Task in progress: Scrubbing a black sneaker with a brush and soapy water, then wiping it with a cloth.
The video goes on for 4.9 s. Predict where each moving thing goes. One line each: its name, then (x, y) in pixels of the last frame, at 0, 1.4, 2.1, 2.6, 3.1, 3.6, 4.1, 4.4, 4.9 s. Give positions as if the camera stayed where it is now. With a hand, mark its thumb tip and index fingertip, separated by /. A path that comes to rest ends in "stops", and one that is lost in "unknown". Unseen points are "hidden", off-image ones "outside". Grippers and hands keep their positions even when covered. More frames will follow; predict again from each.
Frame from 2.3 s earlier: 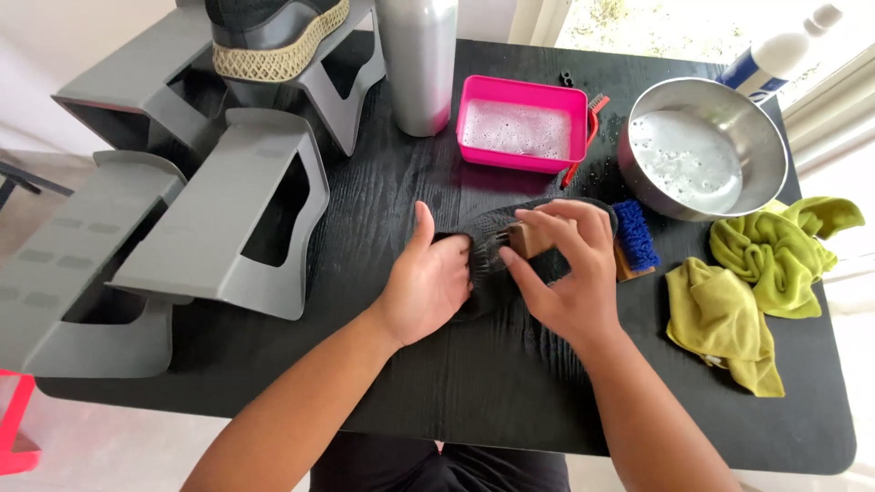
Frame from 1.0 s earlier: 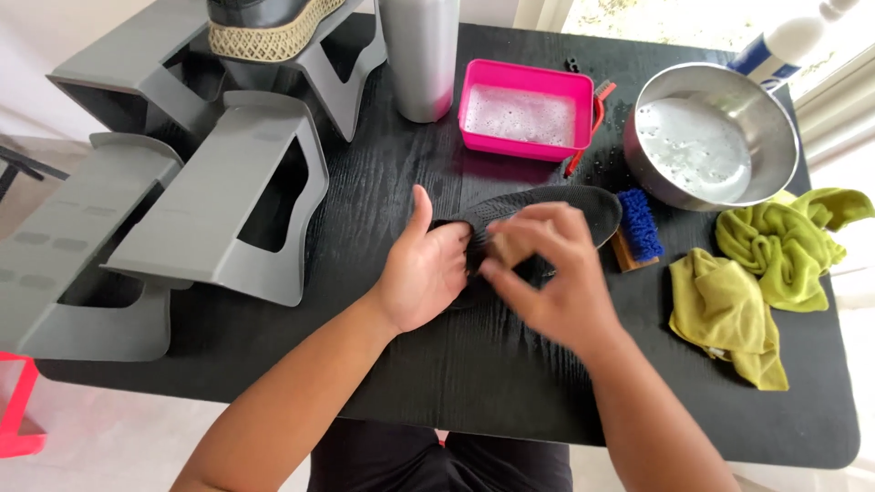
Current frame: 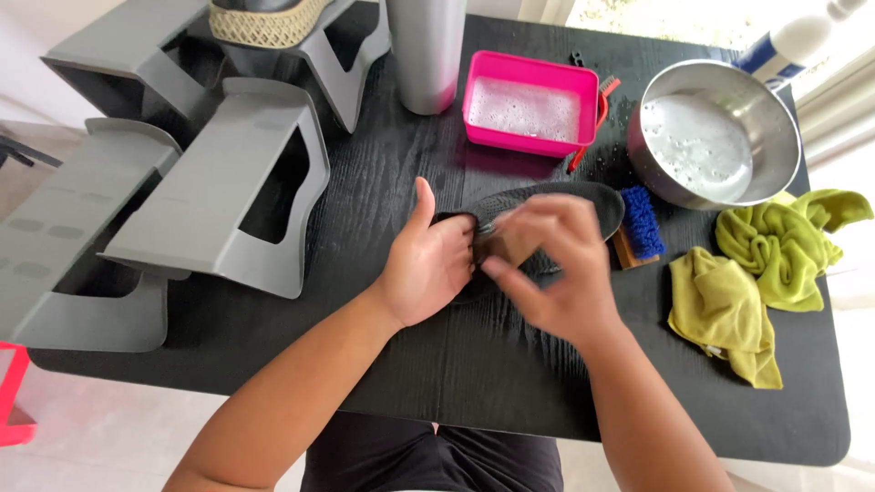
wooden brush with dark bristles: (509, 243) (536, 233) (546, 219) (504, 255) (538, 231) (540, 220) (498, 245) (508, 257) (517, 236)
left hand: (426, 192)/(501, 224) (428, 173)/(517, 211) (427, 174)/(517, 214) (427, 180)/(503, 222) (428, 178)/(515, 215) (433, 177)/(521, 213) (425, 178)/(515, 218) (432, 178)/(513, 208) (475, 173)/(533, 222)
right hand: (480, 261)/(499, 240) (507, 243)/(526, 227) (520, 233)/(535, 195) (485, 274)/(487, 240) (517, 240)/(522, 211) (514, 232)/(534, 196) (472, 261)/(492, 227) (481, 274)/(499, 222) (493, 257)/(501, 214)

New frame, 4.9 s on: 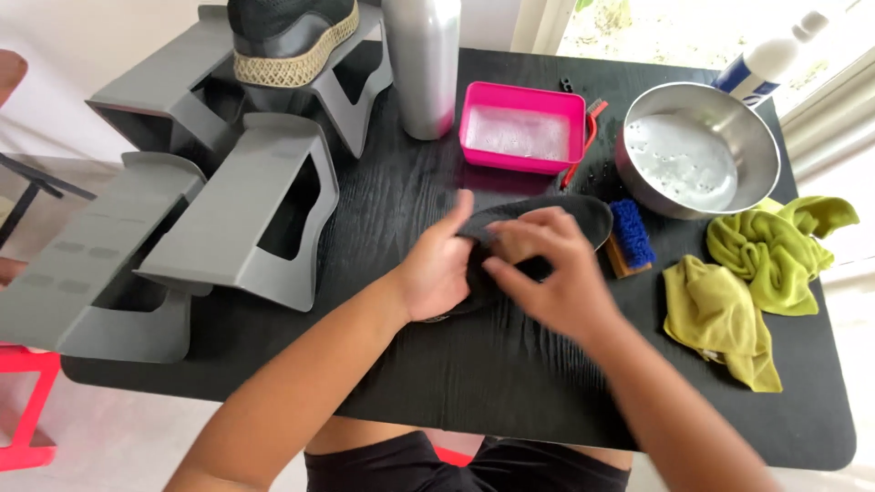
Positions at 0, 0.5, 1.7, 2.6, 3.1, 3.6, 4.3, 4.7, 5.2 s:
black knit sneaker: (498, 249) (507, 242) (506, 227) (512, 237) (505, 235) (508, 235) (509, 235) (507, 229) (504, 228)
wooden brush with dark bristles: (509, 246) (545, 234) (525, 253) (553, 224) (513, 264) (543, 233) (540, 238) (554, 222) (531, 242)
left hand: (468, 189)/(525, 234) (481, 191)/(529, 225) (475, 201)/(528, 219) (476, 203)/(529, 213) (469, 213)/(515, 224) (479, 204)/(531, 220) (488, 201)/(536, 233) (484, 190)/(536, 224) (480, 195)/(533, 225)
right hand: (487, 266)/(494, 226) (517, 247)/(533, 219) (503, 271)/(516, 232) (530, 234)/(545, 207) (489, 284)/(498, 247) (517, 247)/(532, 220) (515, 258)/(530, 227) (526, 235)/(545, 204) (504, 260)/(522, 228)

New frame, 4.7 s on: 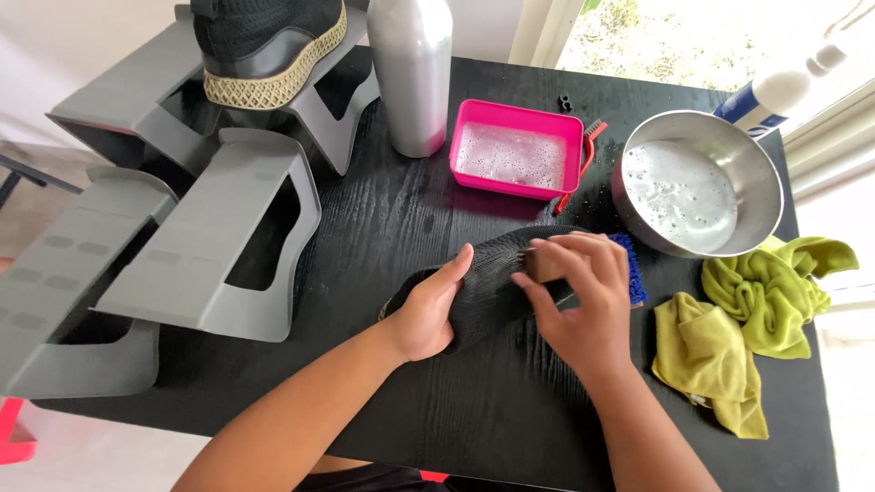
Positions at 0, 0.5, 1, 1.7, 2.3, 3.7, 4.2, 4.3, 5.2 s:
wooden brush with dark bristles: (544, 265) (519, 287) (523, 273) (522, 268) (495, 309) (503, 277) (536, 263) (502, 307) (560, 253)
left hand: (468, 238)/(523, 277) (465, 241)/(520, 277) (454, 226)/(517, 271) (452, 233)/(523, 267) (447, 236)/(502, 288) (433, 232)/(511, 266) (427, 225)/(518, 262) (425, 237)/(502, 268) (435, 228)/(507, 282)
right hand: (514, 276)/(535, 247) (489, 304)/(509, 272) (498, 285)/(513, 261) (486, 284)/(511, 262) (482, 313)/(482, 299) (469, 292)/(490, 258) (509, 273)/(534, 250) (474, 317)/(490, 301) (538, 264)/(558, 238)

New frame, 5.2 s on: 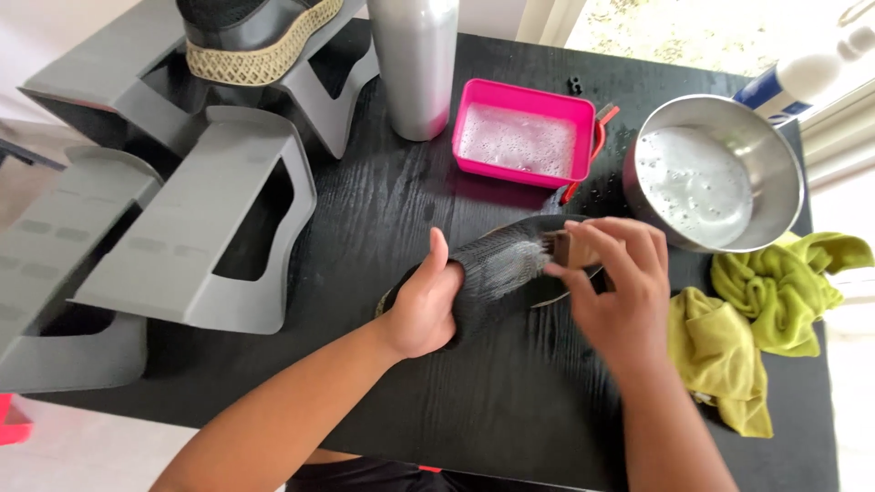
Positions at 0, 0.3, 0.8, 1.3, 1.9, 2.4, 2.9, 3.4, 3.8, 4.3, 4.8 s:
wooden brush with dark bristles: (573, 249) (539, 263) (517, 273) (520, 268) (500, 306) (536, 272) (547, 262) (507, 291) (542, 259) (550, 269) (501, 303)
left hand: (443, 219)/(518, 280) (450, 230)/(536, 274) (449, 246)/(514, 273) (439, 226)/(527, 255) (432, 231)/(450, 289) (441, 213)/(523, 264) (449, 213)/(529, 271) (445, 244)/(513, 268) (474, 267)/(549, 266) (434, 241)/(521, 255) (423, 245)/(505, 269)
right hand: (548, 259)/(572, 233) (518, 276)/(536, 249) (492, 291)/(503, 256) (499, 282)/(508, 252) (478, 318)/(482, 288) (517, 279)/(521, 262) (525, 270)/(538, 244) (485, 301)/(489, 267) (517, 273)/(527, 233) (523, 280)/(538, 250) (479, 316)/(478, 289)

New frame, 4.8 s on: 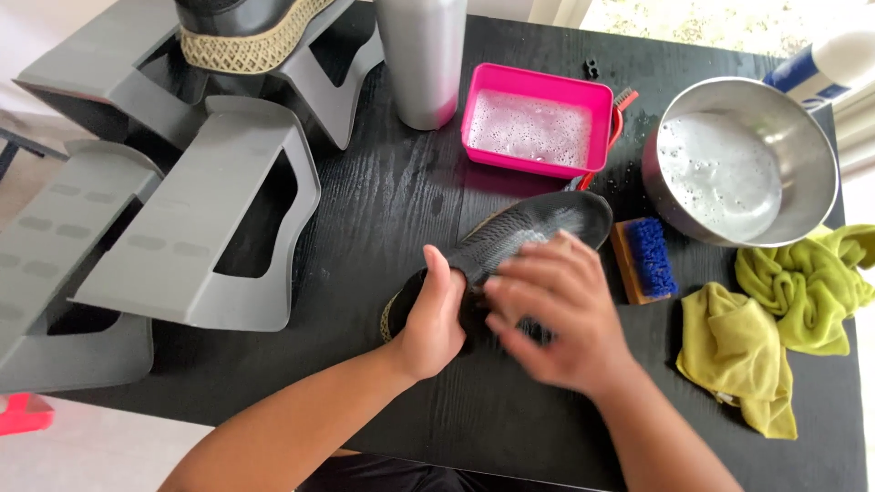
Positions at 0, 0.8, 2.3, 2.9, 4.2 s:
black knit sneaker: (498, 260) (496, 276) (502, 277) stops
wooden brush with dark bristles: (510, 302) (557, 251) (558, 255) (548, 252) (523, 292)
left hand: (426, 243)/(513, 266) (460, 268)/(540, 280) (440, 255)/(537, 249) (445, 255)/(538, 250) (435, 238)/(526, 285)
right hand: (486, 316)/(485, 288) (538, 265)/(548, 228) (537, 264)/(550, 240) (522, 262)/(538, 225) (500, 310)/(497, 278)

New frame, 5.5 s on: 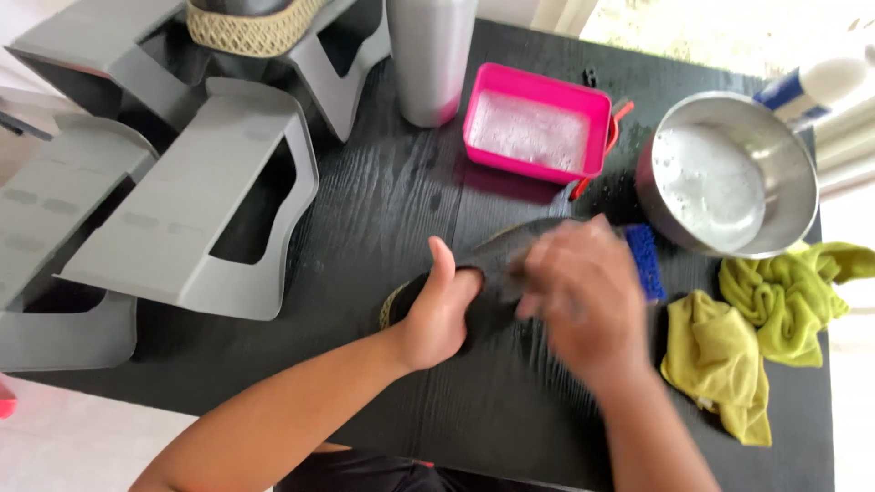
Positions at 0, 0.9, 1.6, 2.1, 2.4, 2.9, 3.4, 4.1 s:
black knit sneaker: (500, 273) (500, 275) (504, 272) (502, 278) (508, 273) (505, 269) (507, 278) (527, 284)
wooden brush with dark bristles: (539, 277) (530, 282) (546, 267) (517, 283) (578, 250) (536, 283) (576, 241) (658, 388)
left hand: (426, 225)/(537, 271) (436, 228)/(545, 259) (443, 231)/(548, 261) (438, 246)/(507, 301) (438, 233)/(545, 248) (441, 232)/(549, 255) (445, 246)/(545, 257) (462, 234)/(544, 258)
right hand: (540, 276)/(527, 256) (506, 294)/(517, 268) (529, 275)/(534, 254) (479, 295)/(494, 267) (564, 263)/(572, 222) (522, 299)/(522, 258) (558, 250)/(574, 216) (704, 414)/(707, 375)

